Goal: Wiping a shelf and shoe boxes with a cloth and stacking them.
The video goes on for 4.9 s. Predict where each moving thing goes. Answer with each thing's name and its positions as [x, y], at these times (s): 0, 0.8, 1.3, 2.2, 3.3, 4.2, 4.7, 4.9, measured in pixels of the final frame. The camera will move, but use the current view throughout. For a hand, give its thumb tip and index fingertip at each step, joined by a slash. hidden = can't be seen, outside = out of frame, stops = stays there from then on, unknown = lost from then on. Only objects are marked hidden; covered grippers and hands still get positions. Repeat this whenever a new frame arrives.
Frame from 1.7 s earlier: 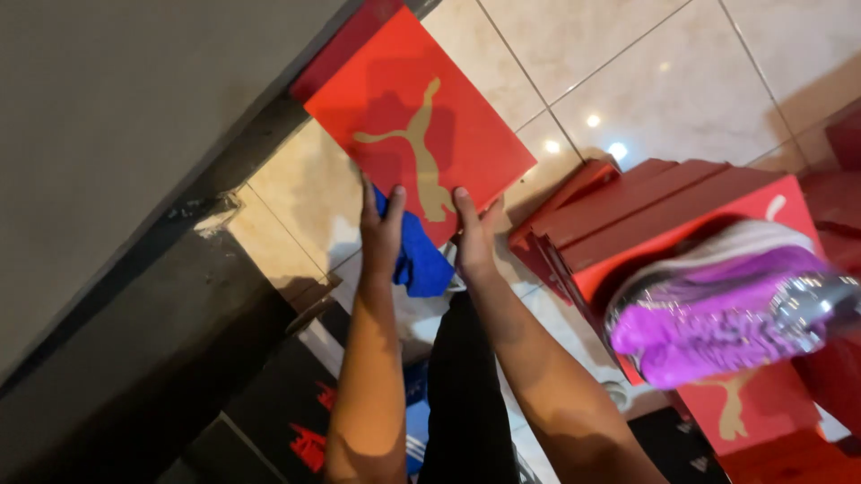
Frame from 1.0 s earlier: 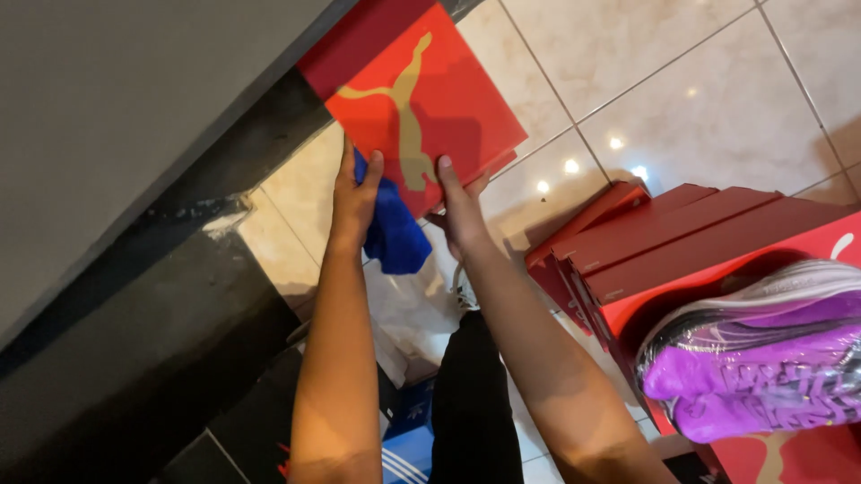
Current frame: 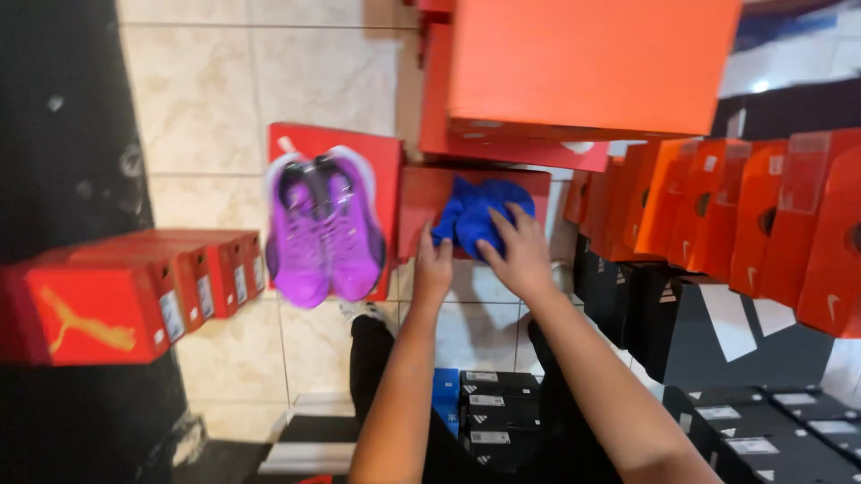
blue cloth: [484, 212] [479, 195] [507, 189] [549, 211] [469, 249] [422, 190] [436, 188] [446, 188]
red Puma shoe box: [474, 212] [503, 207] [496, 207] [496, 217] [496, 202] [495, 205] [493, 221] [497, 219]
left hand: [447, 239]/[428, 221] [449, 216]/[423, 198] [445, 219]/[421, 201] [442, 220]/[416, 200] [451, 242]/[430, 218] [416, 173]/[428, 182] [438, 190]/[429, 186] [442, 187]/[429, 173]
right hand: [478, 245]/[490, 213] [467, 211]/[491, 178] [493, 193]/[514, 162] [558, 188]/[562, 184] [470, 249]/[459, 258] [498, 201]/[525, 172] [496, 217]/[515, 188] [498, 216]/[518, 186]

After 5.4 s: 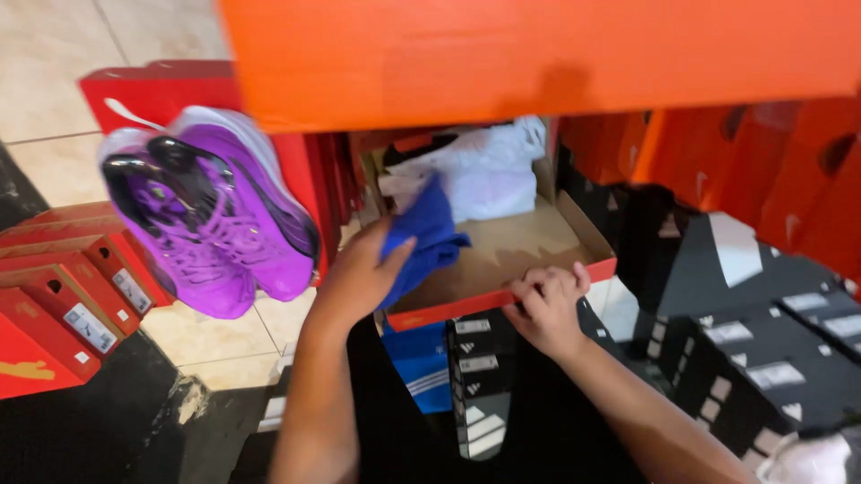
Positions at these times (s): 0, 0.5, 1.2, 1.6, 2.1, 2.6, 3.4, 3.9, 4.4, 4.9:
blue cloth: [424, 239] [554, 230] [538, 231] [489, 242] [407, 238] [413, 244] outside outside outside outside
red Puma shoe box: [482, 226] [476, 229] [485, 224] [483, 233] [449, 191] [468, 190] [227, 314] outside outside outside
left hand: [411, 242]/[402, 221] [571, 242]/[575, 243] [559, 256]/[562, 255] [504, 262]/[494, 249] [409, 239]/[390, 247] [409, 217]/[388, 203] outside outside outside outside
right hand: [502, 305]/[511, 286] [502, 303]/[503, 302] [509, 295]/[505, 295] [500, 286]/[495, 276] [492, 166]/[526, 119] [523, 186]/[537, 155] [319, 357]/[307, 295] outside outside outside

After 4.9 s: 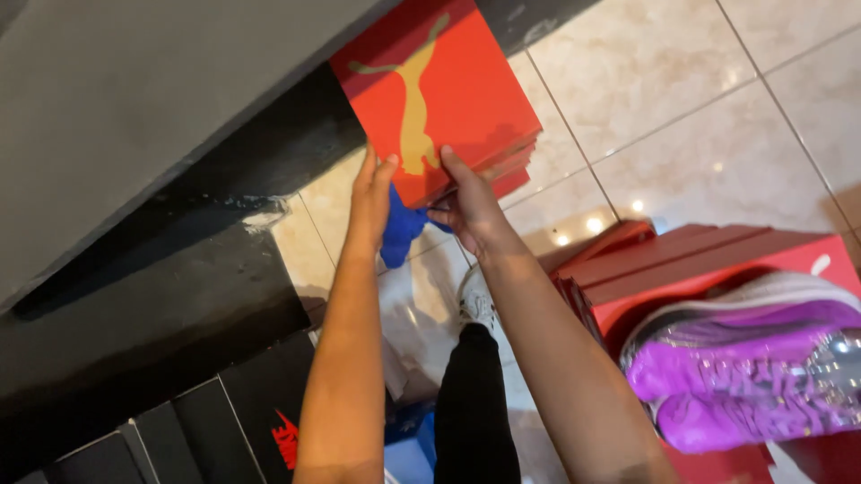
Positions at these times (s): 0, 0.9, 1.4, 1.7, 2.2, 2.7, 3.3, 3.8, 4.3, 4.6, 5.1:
blue cloth: [404, 226] outside [744, 479] outside outside [781, 412] outside outside [624, 417] [675, 481] [630, 442]
red Puma shoe box: [435, 94] [764, 324] hidden hidden hidden hidden hidden hidden hidden hidden hidden
red Puma shoe box: [713, 465] [713, 465] [712, 469] [713, 453] [708, 440] [708, 461] [696, 447] [709, 450] [726, 452] [713, 442] [717, 445]
left hand: [404, 143]/[382, 120] outside [701, 417]/[698, 394] [703, 409]/[699, 386] [713, 415]/[708, 391] [703, 414]/[697, 390] [696, 406]/[693, 386] [701, 406]/[700, 385] [707, 409]/[700, 383] [686, 399]/[677, 375] [691, 420]/[674, 388]
right hand: [444, 147]/[489, 156] outside outside/[738, 472] [747, 475]/outside outside [800, 409]/[792, 392] outside outside [635, 404]/[632, 401] [668, 452]/[663, 448] [634, 426]/[625, 425]

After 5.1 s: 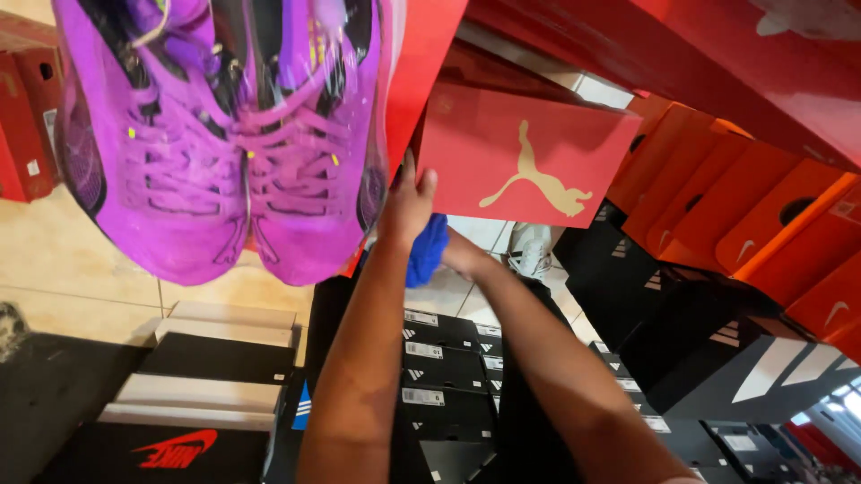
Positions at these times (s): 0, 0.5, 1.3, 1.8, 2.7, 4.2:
blue cloth: [426, 250] [424, 188] [412, 179] [424, 195] [576, 253] [425, 238]
red Puma shoe box: [522, 156] [529, 143] [527, 141] [542, 161] [506, 243] [529, 168]
left hand: [437, 179]/[410, 161] [400, 199]/[378, 181] [389, 143]/[388, 141] [404, 187]/[401, 182] [604, 293]/[608, 266] [452, 172]/[425, 152]
right hand: [413, 234]/[412, 239] [522, 135]/[553, 136] [527, 145]/[581, 85] [635, 147]/[644, 140] [612, 292]/[614, 249] [594, 156]/[576, 162]

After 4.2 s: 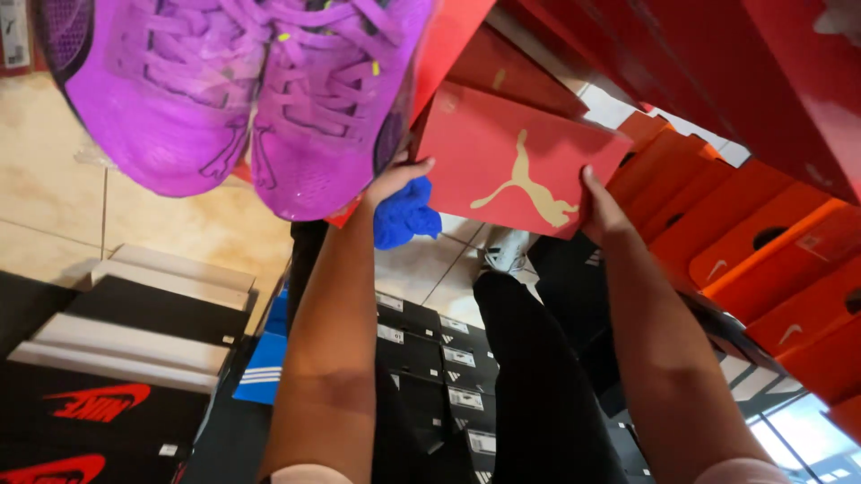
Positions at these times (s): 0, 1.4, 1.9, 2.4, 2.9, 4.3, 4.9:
blue cloth: [406, 215] hidden outside outside outside [325, 298] [442, 164]
red Puma shoe box: [518, 161] outside outside outside outside outside hidden
right hand: [581, 159]/[563, 164] outside outside outside unknown

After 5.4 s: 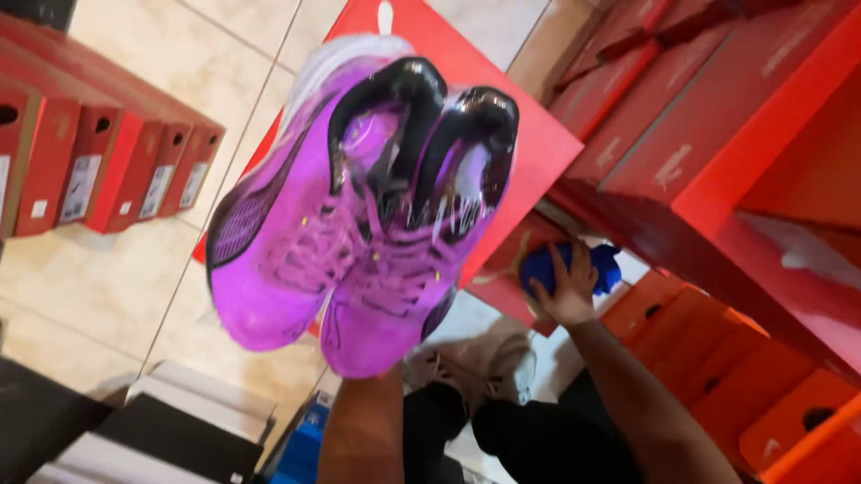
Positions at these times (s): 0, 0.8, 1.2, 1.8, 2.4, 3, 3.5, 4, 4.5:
blue cloth: [568, 270] [571, 270] [577, 268] [494, 248] [400, 242] [392, 226] [400, 245] [476, 247] [525, 220]
red Puma shoe box: [527, 273] [527, 273] [527, 273] [475, 269] [416, 257] [412, 251] [403, 249] [388, 241] [391, 233]
left hand: [393, 228]/[380, 221] [418, 164]/[375, 145] [426, 92]/[396, 87] [421, 265]/[404, 228] [362, 244]/[353, 223] [356, 237]/[347, 217] [348, 232]/[340, 215] [339, 231]/[331, 211] [332, 230]/[324, 208]
right hand: [535, 279]/[552, 245] [531, 280]/[554, 247] [537, 280]/[557, 244] [476, 281]/[466, 252] [392, 292]/[371, 265] [387, 260]/[368, 228] [401, 285]/[380, 255] [469, 278]/[465, 250] [517, 214]/[520, 214]

